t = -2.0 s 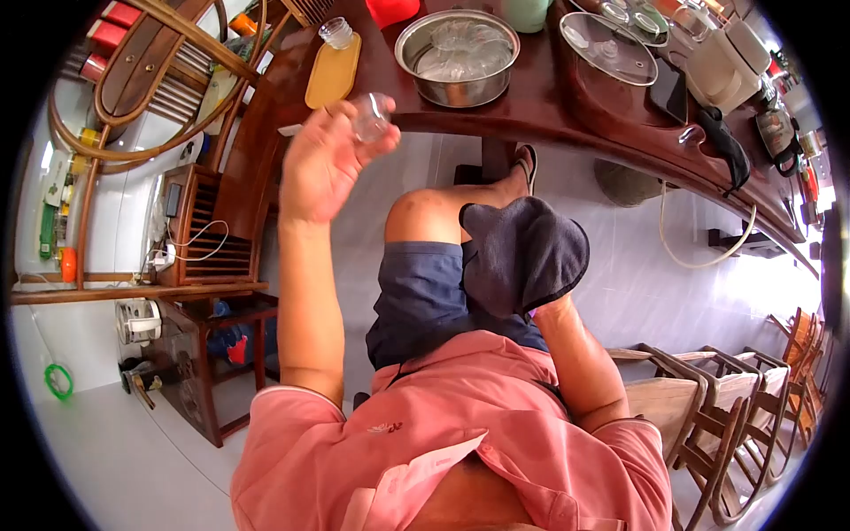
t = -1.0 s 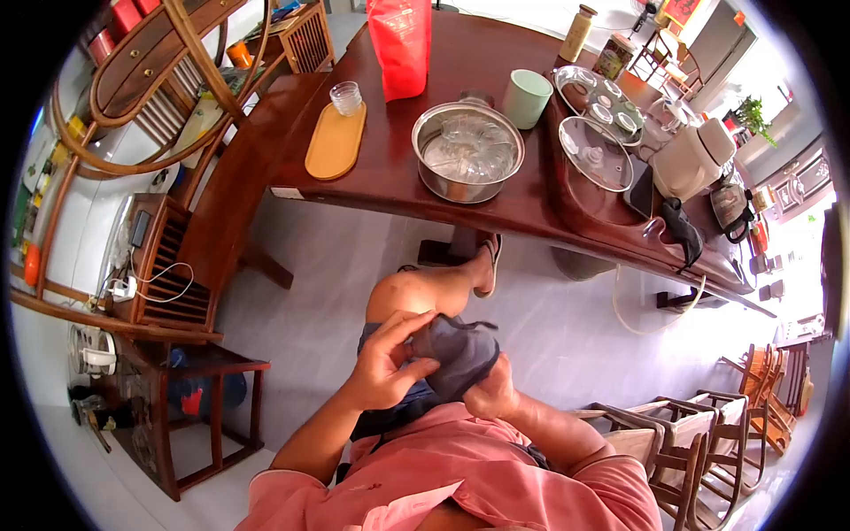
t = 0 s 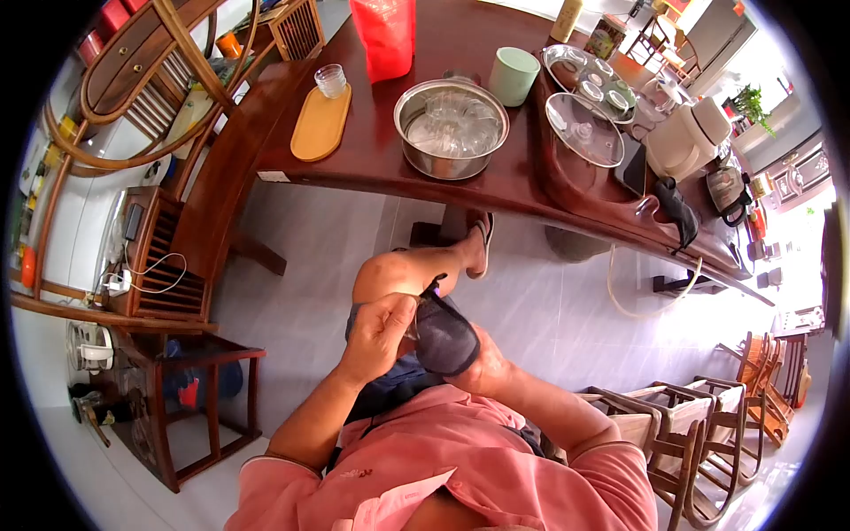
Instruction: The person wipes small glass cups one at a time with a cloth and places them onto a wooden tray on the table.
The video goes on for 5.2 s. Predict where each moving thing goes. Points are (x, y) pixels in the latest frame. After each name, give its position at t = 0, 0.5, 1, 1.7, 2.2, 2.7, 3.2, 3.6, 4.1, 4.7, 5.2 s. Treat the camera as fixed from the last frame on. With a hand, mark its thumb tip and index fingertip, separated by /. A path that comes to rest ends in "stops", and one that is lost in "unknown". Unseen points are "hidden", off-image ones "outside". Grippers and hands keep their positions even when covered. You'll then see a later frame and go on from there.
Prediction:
gray and purple cloth: (445, 335) (448, 336) (449, 351) (450, 361) (462, 338) (460, 339) (462, 346) (470, 344) (476, 347) (459, 338) (455, 335)
small clear glass cup: (410, 327) (417, 318) (415, 334) (417, 332) (408, 317) (433, 334) (443, 338) (450, 338) (453, 335) (424, 313) (430, 317)
left hand: (407, 299)/(418, 322) (420, 331)/(430, 301) (418, 331)/(429, 305) (398, 316)/(422, 302) (379, 309)/(398, 305) (426, 341)/(437, 343) (452, 363)/(449, 352) (449, 362)/(451, 348) (451, 361)/(455, 349) (399, 314)/(421, 321) (414, 328)/(425, 335)
right hand: (436, 365)/(425, 338) (453, 330)/(442, 302) (450, 370)/(439, 345) (446, 363)/(430, 338) (442, 341)/(445, 324) (420, 353)/(424, 325) (451, 325)/(438, 323) (442, 340)/(439, 323) (455, 333)/(445, 320) (443, 339)/(450, 310) (452, 320)/(450, 313)

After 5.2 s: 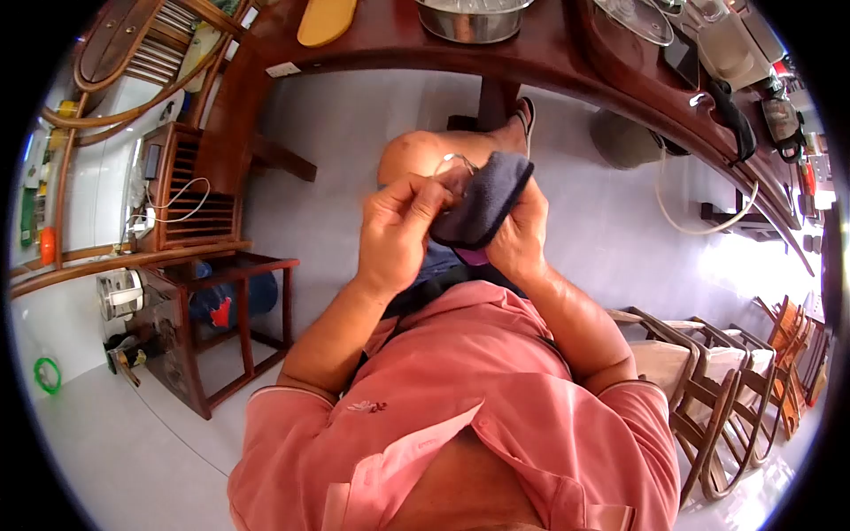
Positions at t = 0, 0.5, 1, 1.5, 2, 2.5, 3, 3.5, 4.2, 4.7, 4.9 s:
gray and purple cloth: (485, 202) (467, 222) (447, 240) (448, 233) (448, 233) (451, 232) (452, 233) (462, 230) (489, 178) (501, 220) (500, 188)
small clear glass cup: (453, 177) (348, 49) outside hidden hidden hidden hidden hidden hidden hidden hidden
small clear glass cup: hidden hidden hidden hidden hidden hidden hidden outside (459, 87) (482, 202) (468, 180)
left hand: (433, 190)/(447, 200) (336, 55)/(338, 48) outside outside outside outside (450, 5)/(442, 4) outside (457, 192)/(470, 187) (465, 229)/(471, 218) (468, 205)/(472, 195)
right hand: (480, 182)/(479, 176) (470, 186)/(456, 187) (450, 219)/(432, 220) (452, 211)/(434, 211) (453, 210)/(435, 208) (456, 208)/(441, 205) (458, 208)/(443, 205) (481, 219)/(462, 204) (465, 176)/(475, 131) (487, 160)/(462, 177) (478, 175)/(471, 158)

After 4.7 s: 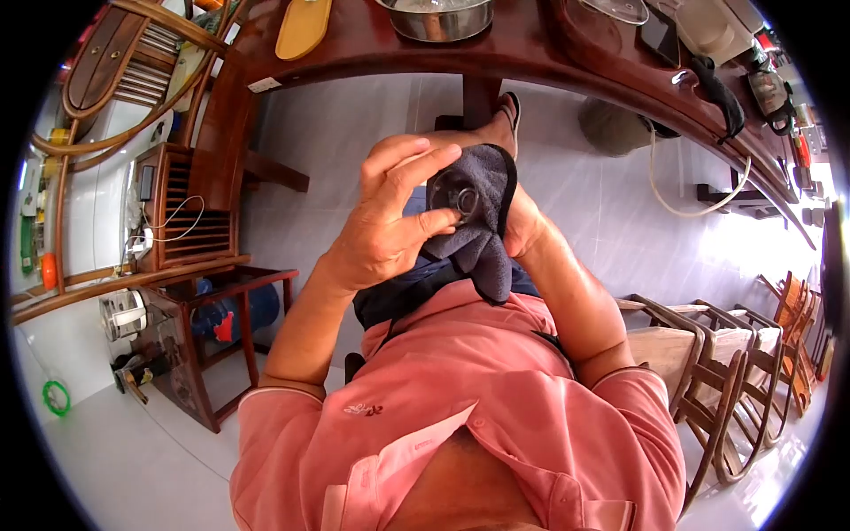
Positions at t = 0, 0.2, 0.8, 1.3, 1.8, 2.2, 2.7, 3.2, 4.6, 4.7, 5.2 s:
gray and purple cloth: (481, 215) (478, 184) (478, 212) (494, 208) (489, 217) (490, 203) (452, 201) (452, 225) (439, 225) (436, 229) (490, 229)
small clear glass cup: (458, 199) (444, 178) (462, 203) (459, 178) (458, 191) (431, 179) (432, 177) (431, 182) (416, 199) (415, 192) (380, 143)
left hand: (444, 228)/(448, 216) (446, 203)/(448, 193) (449, 201)/(464, 208) (434, 191)/(447, 199) (432, 199)/(448, 209) (394, 176)/(417, 183) (426, 181)/(434, 151) (434, 200)/(440, 160) (424, 212)/(425, 168) (423, 214)/(424, 171) (383, 163)/(375, 108)
right hand: (462, 157)/(438, 176) (453, 172)/(446, 156) (447, 220)/(454, 189) (446, 210)/(454, 185) (457, 197)/(456, 186) (462, 190)/(458, 174) (464, 215)/(449, 196) (465, 211)/(439, 190) (447, 252)/(439, 238) (444, 249)/(434, 236) (518, 224)/(486, 185)

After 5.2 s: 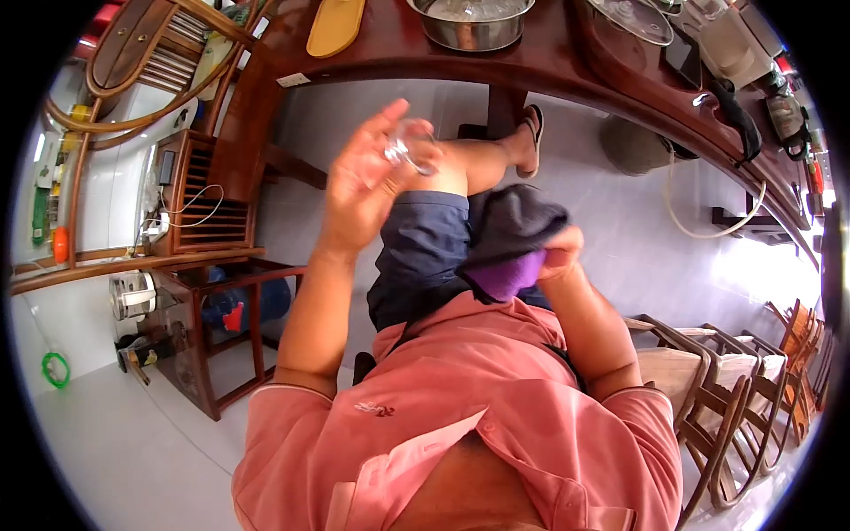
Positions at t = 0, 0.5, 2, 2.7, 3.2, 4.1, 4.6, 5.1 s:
gray and purple cloth: (511, 239) (458, 271) (521, 203) (535, 206) (526, 218) (546, 205) (491, 217) (473, 239)
small clear glass cup: (412, 146) (301, 4) hidden hidden hidden hidden hidden hidden
small clear glass cup: hidden hidden hidden hidden hidden (437, 139) (444, 192) (439, 236)
left hand: (413, 166)/(408, 112) (304, 5)/(296, 6) outside outside outside (442, 181)/(438, 103) (456, 211)/(462, 159) (436, 191)/(460, 226)
right hand: (539, 235)/(510, 196) (472, 258)/(433, 250) (489, 188)/(484, 183) (513, 175)/(503, 173) (504, 197)/(484, 178) (505, 214)/(503, 173) (487, 248)/(464, 210) (489, 264)/(466, 239)

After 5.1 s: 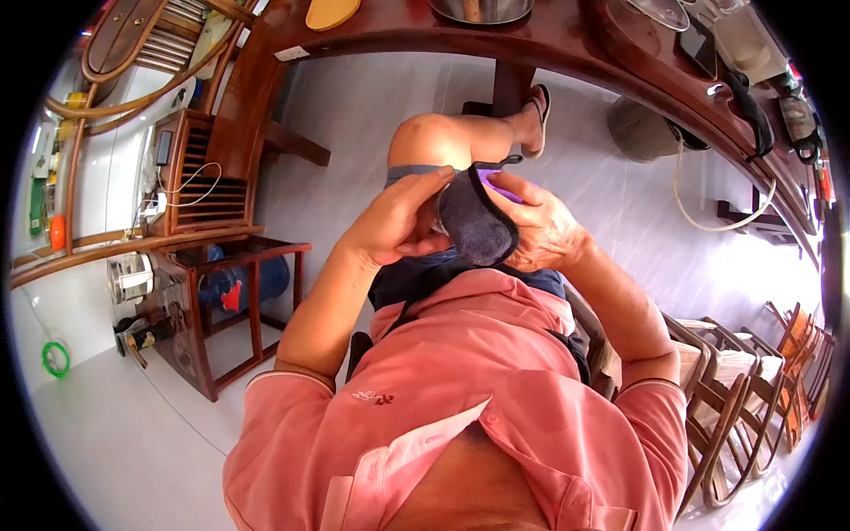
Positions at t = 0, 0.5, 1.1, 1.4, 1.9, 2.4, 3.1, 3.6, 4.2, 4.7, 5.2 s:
gray and purple cloth: (475, 216) (485, 204) (492, 201) (492, 206) (460, 224) (479, 218) (509, 205) (467, 201) (471, 185) (471, 189) (570, 182)
small clear glass cup: (440, 212) (447, 188) (463, 180) (446, 182) (423, 225) (439, 200) (420, 170) (431, 197) (444, 152) (449, 161) (332, 67)
left hand: (438, 165)/(462, 202) (441, 160)/(467, 167) (453, 204)/(478, 176) (458, 203)/(466, 159) (434, 173)/(445, 224) (442, 189)/(454, 183) (405, 199)/(407, 139) (437, 216)/(436, 160) (416, 152)/(446, 153) (426, 166)/(445, 188) (303, 51)/(334, 61)
right hand: (492, 243)/(469, 216) (485, 229)/(469, 203) (504, 183)/(488, 171) (486, 212)/(467, 186) (484, 246)/(459, 228) (483, 231)/(460, 205) (506, 209)/(492, 176) (483, 218)/(465, 198) (465, 188)/(483, 160) (469, 170)/(477, 158) (517, 172)/(514, 145)

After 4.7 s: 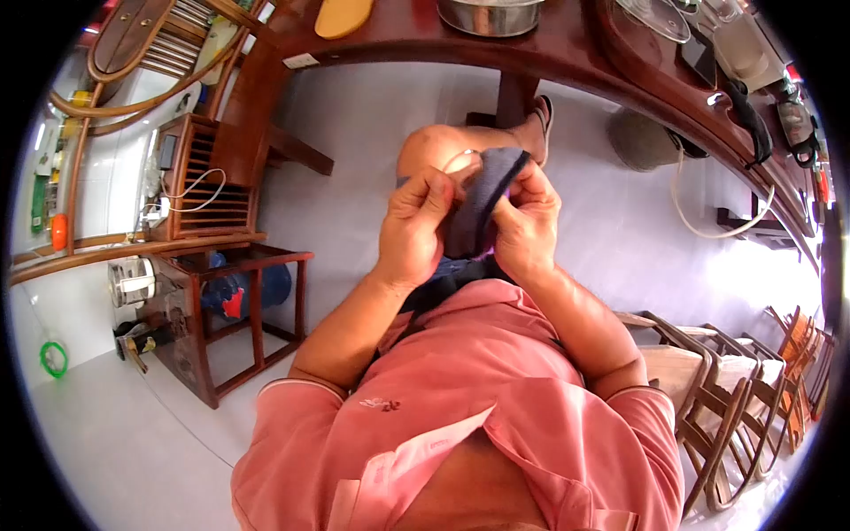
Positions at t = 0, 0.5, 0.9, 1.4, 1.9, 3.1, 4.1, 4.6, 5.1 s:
gray and purple cloth: (482, 199) (577, 192) (496, 212) (482, 220) (481, 220) (493, 219) (502, 216) (521, 197) (484, 211)
small clear glass cup: (462, 171) (345, 77) outside hidden hidden hidden hidden outside outside
small clear glass cup: hidden hidden hidden hidden hidden hidden (442, 3) (443, 163) (452, 181)
left hand: (439, 176)/(457, 198) (320, 57)/(350, 69) outside outside outside outside (441, 25)/outside (453, 190)/(452, 131) (441, 167)/(461, 169)
right hand: (481, 180)/(488, 168) (527, 182)/(524, 156) (456, 238)/(458, 202) (457, 217)/(449, 218) (448, 240)/(448, 206) (458, 244)/(459, 211) (471, 214)/(481, 208) (484, 187)/(480, 170) (475, 234)/(457, 193)

